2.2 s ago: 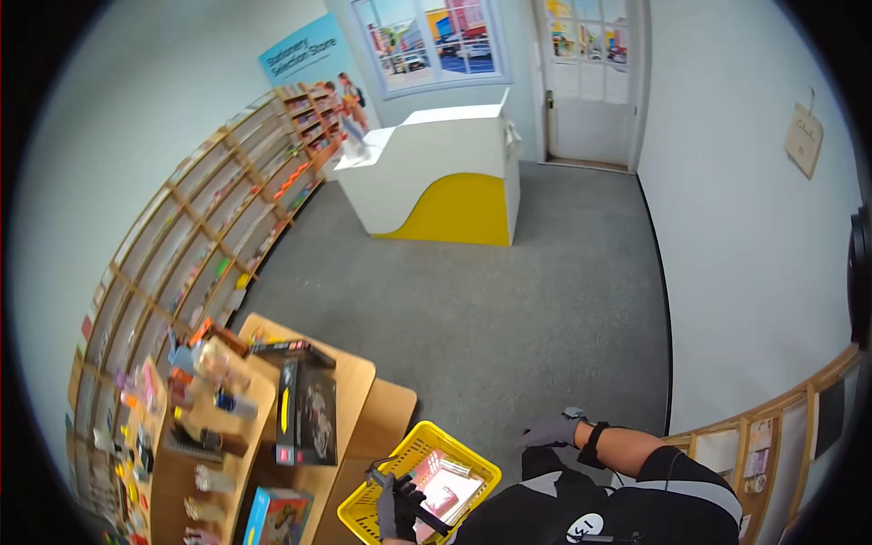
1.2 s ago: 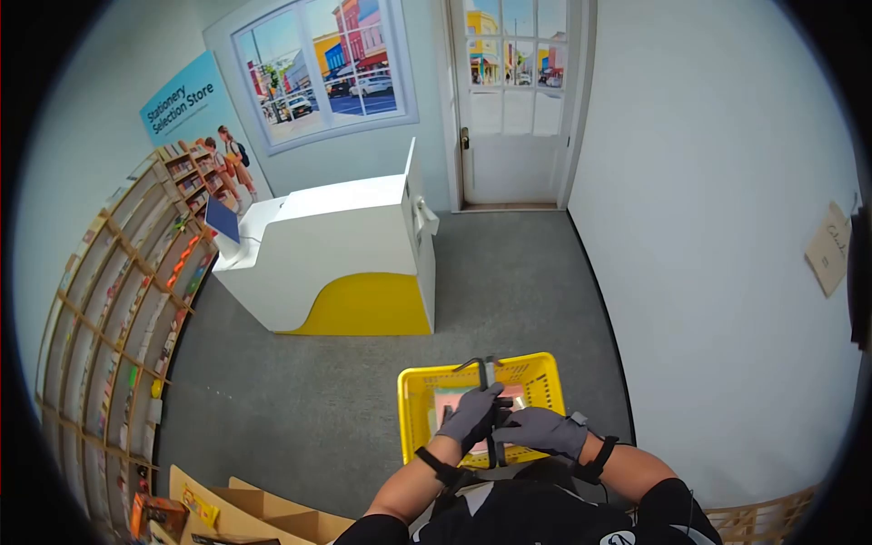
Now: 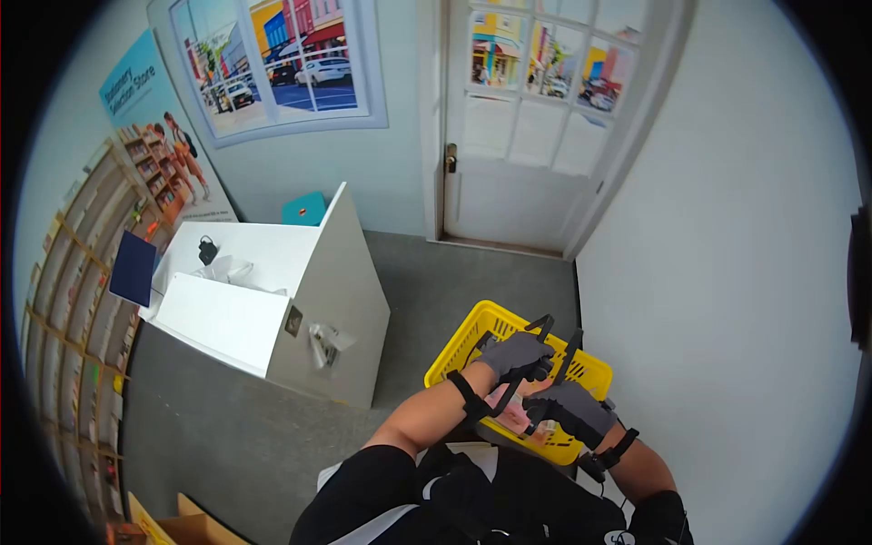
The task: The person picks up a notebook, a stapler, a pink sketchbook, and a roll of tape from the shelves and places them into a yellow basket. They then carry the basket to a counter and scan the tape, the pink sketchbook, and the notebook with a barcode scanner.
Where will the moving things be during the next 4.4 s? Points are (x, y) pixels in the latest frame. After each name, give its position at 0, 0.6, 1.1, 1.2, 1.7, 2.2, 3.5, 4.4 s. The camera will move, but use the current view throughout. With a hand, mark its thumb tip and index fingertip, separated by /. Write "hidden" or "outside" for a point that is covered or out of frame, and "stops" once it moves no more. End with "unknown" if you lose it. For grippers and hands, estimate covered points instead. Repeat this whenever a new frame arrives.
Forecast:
yellow shopping basket: (519, 381) (501, 226) (430, 164) (413, 157) (351, 137) (280, 149) (228, 219) (242, 238)
small pink tape box: hidden hidden hidden hidden hidden hidden (227, 200) (242, 218)
pink spiral sketchbook: (518, 406) (495, 241) (424, 176) (408, 168) (341, 153) (287, 163) (234, 224) (248, 242)
left hand: (553, 347)/(552, 356) (501, 204)/(498, 205) (406, 153)/(404, 152) (392, 143)/(388, 144) (315, 133)/(313, 137) (252, 155)/(253, 161) (232, 229)/(239, 233) (265, 247)/(275, 253)
right hand: (535, 414)/(540, 410) (509, 229)/(507, 230) (435, 159)/(431, 160) (418, 150)/(413, 152) (345, 125)/(342, 128) (286, 128)/(289, 131) (216, 190)/(215, 193) (219, 209)/(219, 207)

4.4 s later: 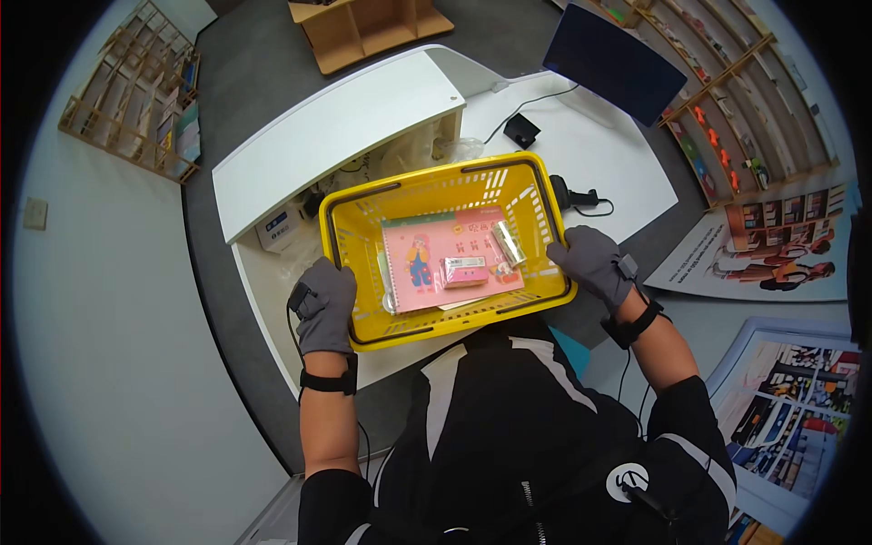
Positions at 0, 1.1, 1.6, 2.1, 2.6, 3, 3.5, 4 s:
small pink tape box: (465, 272) (471, 266) (487, 236) (529, 252) (591, 208) (614, 185) (626, 192) (648, 193)
black barcode scanner: (571, 196) (571, 196) (561, 194) (562, 185) (607, 172) (645, 158) (624, 173) (646, 166)
left hand: (344, 268)/(328, 274) (469, 275)/(460, 257) (500, 256)/(473, 254) (545, 265)/(517, 255) (604, 215)/(578, 199) (633, 194)/(601, 194) (650, 205)/(609, 181) (652, 217)/(632, 147)
right hand: (549, 247)/(569, 252) (615, 213)/(618, 212) (576, 203)/(576, 183) (577, 196)/(576, 193) (628, 191)/(618, 189) (664, 179)/(643, 166) (649, 196)/(620, 180) (669, 190)/(642, 177)

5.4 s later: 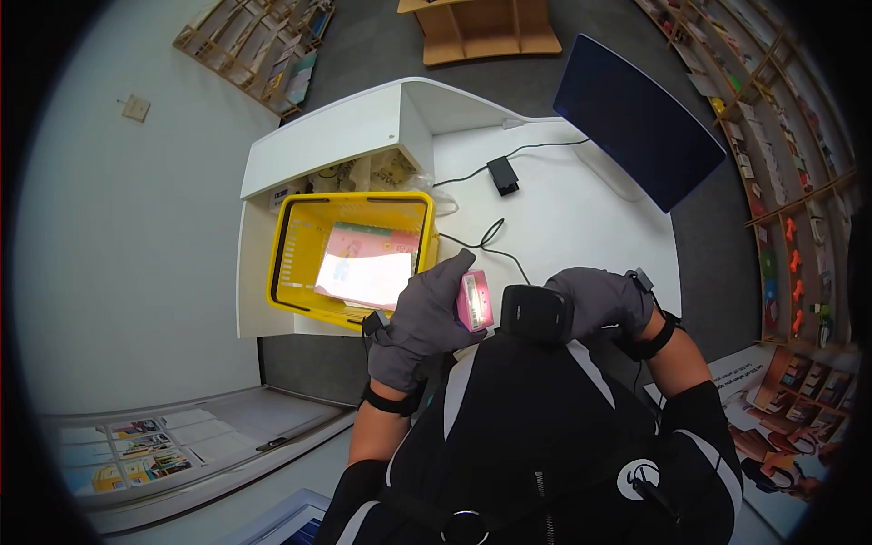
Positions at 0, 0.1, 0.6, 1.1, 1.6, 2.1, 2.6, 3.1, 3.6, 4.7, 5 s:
small pink tape box: (474, 300) (476, 301) (478, 297) (488, 298) (478, 299) (473, 304) (462, 305) (488, 285) (597, 252) (621, 275) (626, 280)
black barcode scanner: (535, 313) (536, 313) (535, 314) (531, 312) (526, 273) (511, 276) stops
left hand: (484, 326)/(472, 256) (487, 326)/(474, 255) (490, 320)/(477, 252) (498, 321)/(490, 251) (488, 326)/(470, 257) (484, 331)/(465, 260) (472, 331)/(454, 260) (492, 307)/(478, 238) (395, 273)/(374, 253) (335, 264)/(320, 264) (327, 255)/(319, 255)
right hand: (560, 342)/(552, 319) (560, 340)/(552, 317) (563, 336)/(555, 315) (557, 334)/(551, 313) (542, 285)/(541, 272) (528, 278)/(526, 264) (528, 286)/(528, 268) (494, 293)/(492, 270) (589, 269)/(599, 261) (595, 264)/(621, 237) (529, 254)/(544, 216)

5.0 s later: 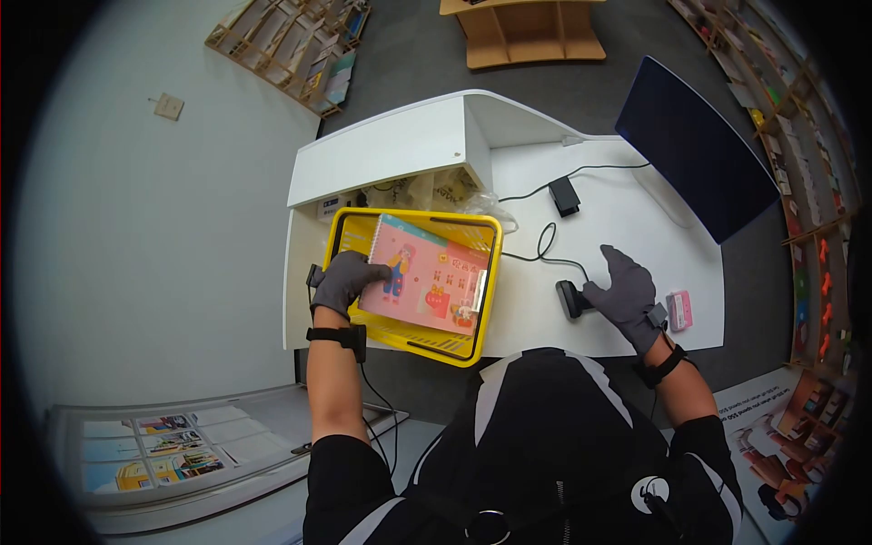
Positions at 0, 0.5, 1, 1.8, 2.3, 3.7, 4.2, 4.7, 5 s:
pink spiral sketchbook: (424, 275) (408, 277) (559, 255) (625, 309) (630, 289) (615, 260) (579, 268) (546, 283) (533, 277)
black barcode scanner: (574, 298) (574, 298) (574, 298) (574, 298) (574, 298) (574, 298) (574, 298) (574, 298) (594, 294)
left hand: (386, 274)/(376, 273) (363, 319)/(347, 324) (492, 290)/(459, 217) (562, 323)/(564, 295) (575, 360)/(567, 320) (504, 275)/(470, 258) (521, 288)/(513, 271) (520, 299)/(520, 297) (511, 298)/(513, 295)
right hand: (595, 285)/(610, 247) (544, 288)/(547, 236) (613, 303)/(607, 284) (697, 289)/(667, 286) (679, 300)/(665, 290) (669, 270)/(665, 261) (602, 250)/(603, 238) (595, 230)/(596, 220) (590, 293)/(591, 287)

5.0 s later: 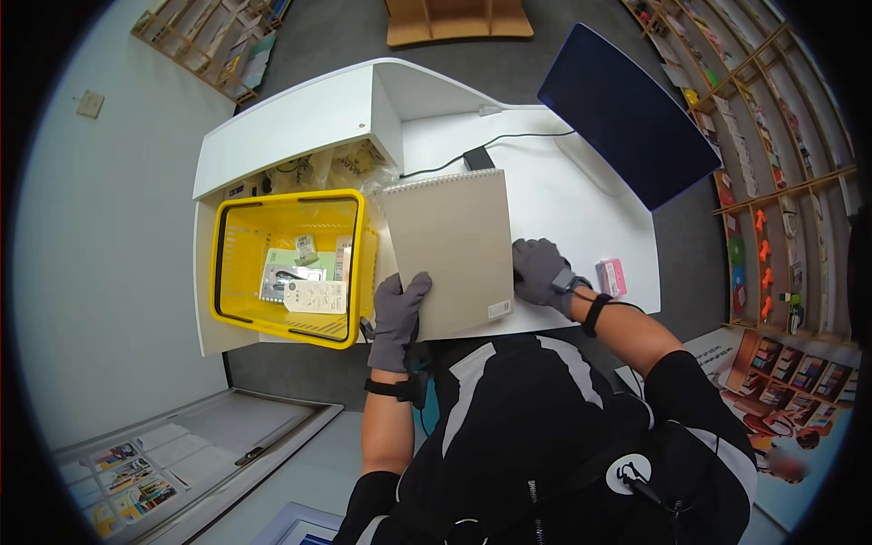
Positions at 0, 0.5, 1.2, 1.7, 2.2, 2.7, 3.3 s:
pink spiral sketchbook: (448, 252) (458, 261) (462, 267) (461, 266) (461, 268) (456, 257) (484, 236)
black barcode scanner: (518, 266) (528, 240) (523, 304) (527, 309) (526, 284) (515, 276) (532, 277)
left hand: (425, 277)/(427, 273) (433, 282)/(429, 281) (440, 271)/(433, 274) (437, 272)/(423, 275) (440, 273)/(430, 276) (436, 271)/(427, 275) (447, 251)/(438, 255)
right hand: (513, 266)/(513, 259) (544, 253)/(545, 248) (551, 312)/(546, 304) (555, 318)/(548, 309) (548, 301)/(539, 286) (535, 281)/(527, 256) (536, 297)/(538, 270)

